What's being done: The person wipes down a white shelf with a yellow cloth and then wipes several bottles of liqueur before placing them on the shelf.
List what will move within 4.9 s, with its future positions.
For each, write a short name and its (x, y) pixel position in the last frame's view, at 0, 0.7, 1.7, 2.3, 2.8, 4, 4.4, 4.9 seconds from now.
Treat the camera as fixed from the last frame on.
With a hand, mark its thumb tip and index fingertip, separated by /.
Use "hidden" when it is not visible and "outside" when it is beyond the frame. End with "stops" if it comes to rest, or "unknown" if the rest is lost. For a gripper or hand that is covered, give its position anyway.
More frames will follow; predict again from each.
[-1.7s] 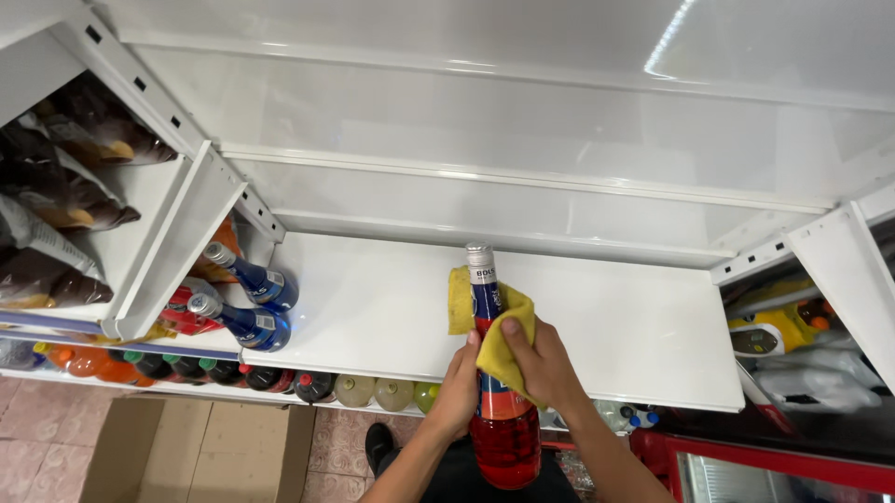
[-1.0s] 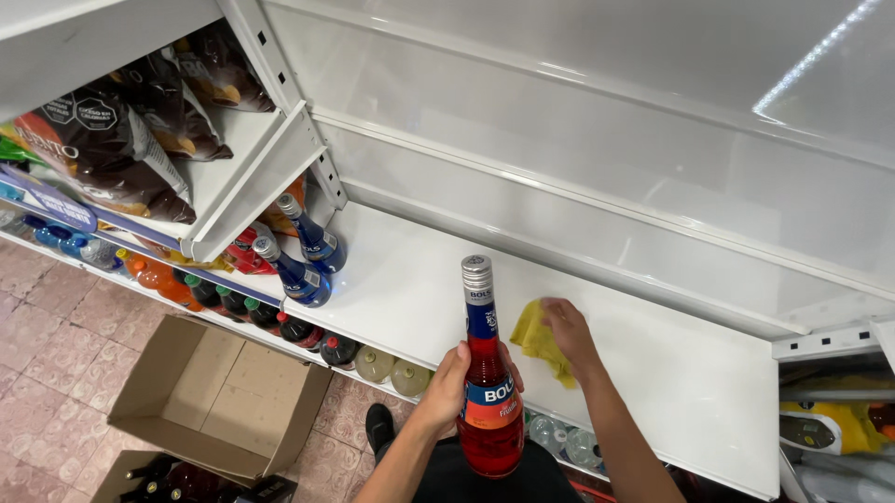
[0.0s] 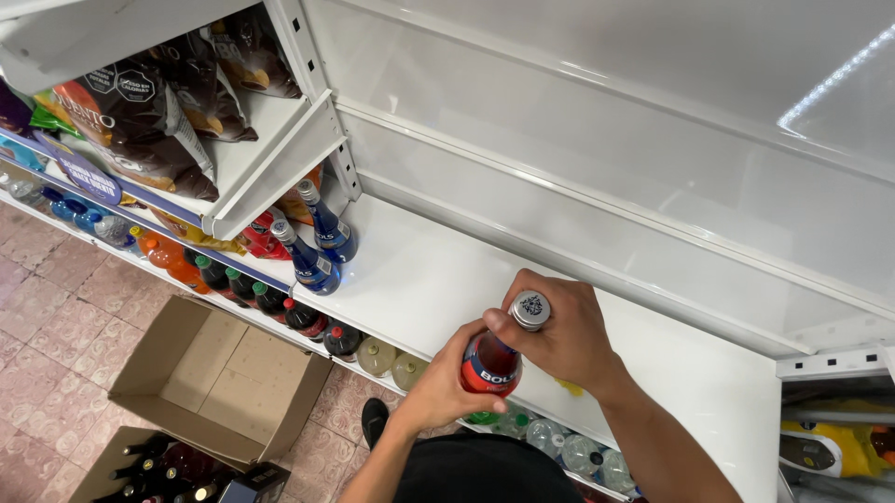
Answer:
red Bols liqueur bottle: (498, 356) (442, 340) (337, 274) (336, 273) (333, 273) (334, 275) (343, 283) (343, 283)
left hand: (510, 413)/(495, 331) (451, 384)/(443, 322) (298, 359)/(306, 355) (296, 359)/(304, 359) (297, 358)/(305, 359) (297, 361)/(305, 362) (307, 366)/(313, 371) (355, 386)/(358, 392)
right hand: (488, 321)/(513, 328) (430, 337)/(437, 316) (316, 271)/(327, 261) (318, 266)/(328, 263) (312, 266)/(326, 261) (311, 277)/(340, 254) (361, 391)/(371, 389) (375, 472)/(376, 474)

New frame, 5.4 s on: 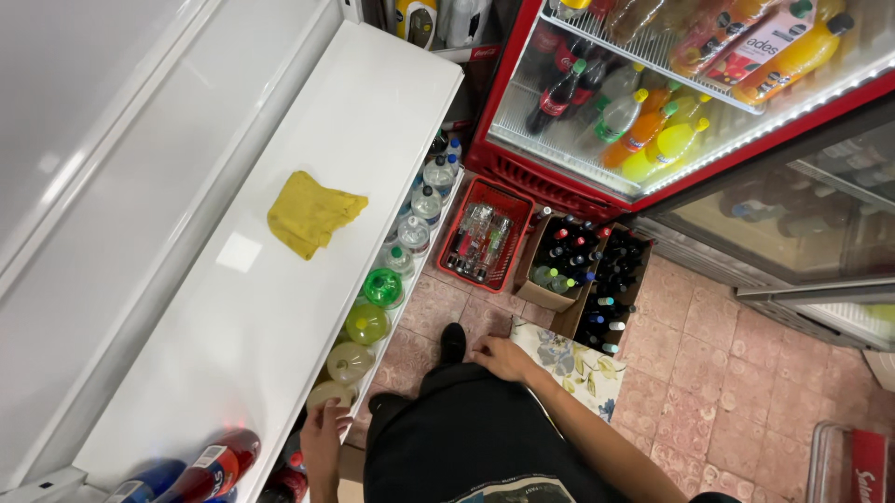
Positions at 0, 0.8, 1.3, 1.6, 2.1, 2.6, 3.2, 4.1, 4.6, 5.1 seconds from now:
red Bols liqueur bottle: (540, 218) (540, 218) (540, 218) (540, 218) (543, 218) (537, 235) (520, 290) (555, 322) (526, 397) (438, 378)
left hand: (336, 413)/(344, 408) (403, 312)/(408, 315) (481, 278)/(484, 281) (504, 256)/(508, 262) (514, 261)/(517, 270) (514, 270)/(516, 279) (512, 290)/(517, 302) (520, 341)/(515, 323) (484, 366)/(538, 366) (405, 404)/(479, 378)
right hand: (472, 362)/(475, 364) (527, 334)/(526, 342) (540, 315)/(542, 324) (558, 264)/(557, 270) (544, 225)/(555, 221) (537, 240)/(540, 236) (525, 298)/(530, 300) (598, 342)/(602, 331) (578, 290)/(579, 315) (439, 218)/(407, 262)

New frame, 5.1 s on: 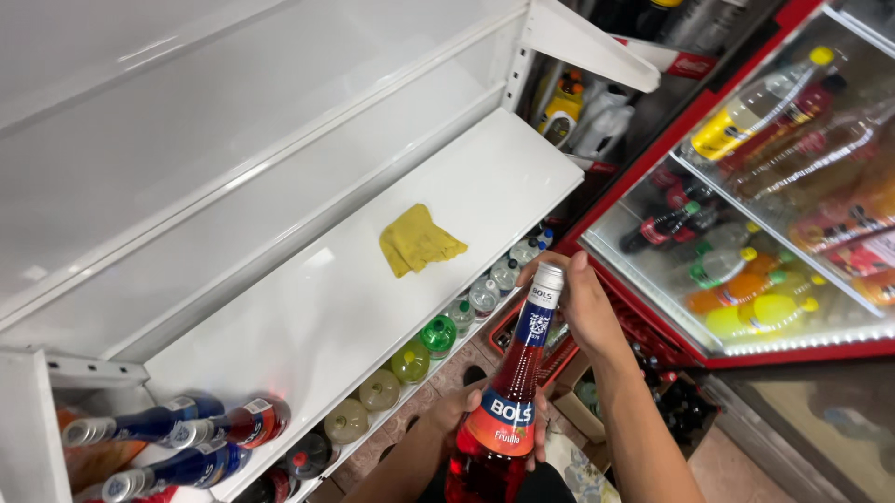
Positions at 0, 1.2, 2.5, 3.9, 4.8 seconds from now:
yellow cloth: (417, 240) (405, 255) (431, 251) (468, 298) (467, 307)
red Bols liqueur bottle: (510, 398) (394, 322) (432, 278) (390, 262) (379, 259)
left hand: (478, 407)/(544, 416) (365, 344)/(399, 294) (413, 277)/(433, 261) (375, 274)/(396, 247) (374, 268)/(382, 251)
right hand: (573, 264)/(522, 293) (401, 241)/(412, 236) (404, 220)/(407, 242) (441, 247)/(400, 232) (479, 315)/(448, 257)

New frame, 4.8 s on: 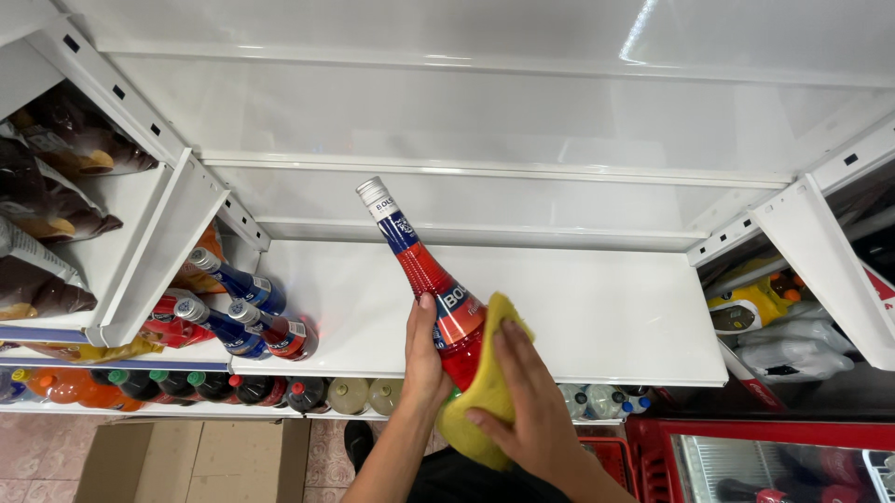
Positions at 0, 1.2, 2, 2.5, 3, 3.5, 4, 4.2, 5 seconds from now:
yellow cloth: (480, 398) (540, 423) (518, 426) (516, 380) (490, 373) (467, 325) (519, 240) (512, 275) (471, 281)
red Bols liqueur bottle: (442, 300) (492, 348) (456, 321) (449, 312) (445, 311) (498, 402) (498, 397) (479, 395) (466, 398)
left hand: (429, 305)/(450, 296) (494, 346)/(517, 329) (445, 297)/(452, 295) (452, 300)/(455, 299) (411, 298)/(465, 304) (494, 353)/(502, 325) (474, 358)/(520, 391) (455, 357)/(504, 386) (447, 359)/(497, 394)
right hand: (473, 415)/(491, 346) (456, 318)/(453, 299) (512, 377)/(513, 357) (488, 411)/(525, 333) (464, 441)/(478, 338) (453, 319)/(499, 222) (536, 222)/(535, 239) (519, 255)/(529, 255) (434, 303)/(450, 304)

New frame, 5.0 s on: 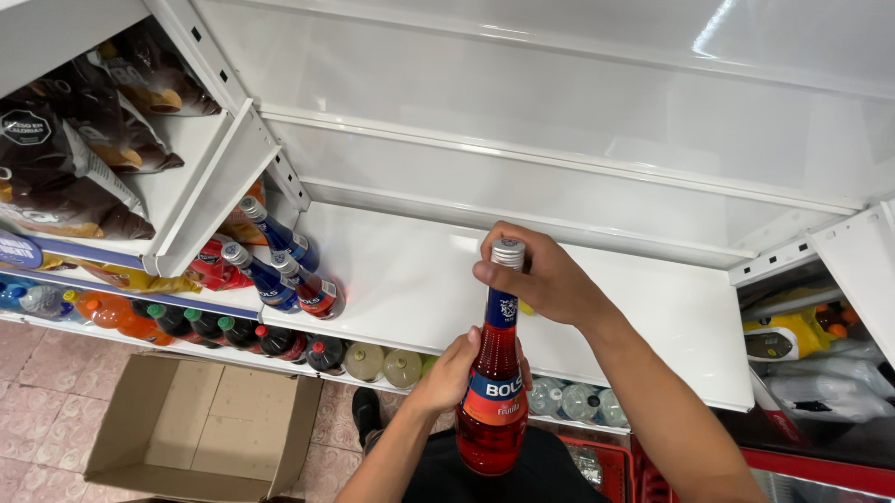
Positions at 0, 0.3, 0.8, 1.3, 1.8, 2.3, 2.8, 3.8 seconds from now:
red Bols liqueur bottle: (495, 374) (496, 374) (471, 315) (413, 306) (346, 272) (324, 251) (319, 242) (303, 244)
left hand: (480, 334)/(522, 377) (496, 359)/(524, 345) (500, 360)/(480, 302) (440, 353)/(427, 293) (265, 247)/(267, 222) (310, 282)/(301, 258) (313, 285)/(309, 265) (300, 345)/(301, 335)
right hand: (478, 275)/(492, 280) (486, 307)/(498, 306) (456, 302)/(477, 283) (400, 311)/(410, 283) (349, 278)/(358, 261) (329, 247)/(343, 234) (322, 242)/(334, 228) (300, 240)/(316, 228)

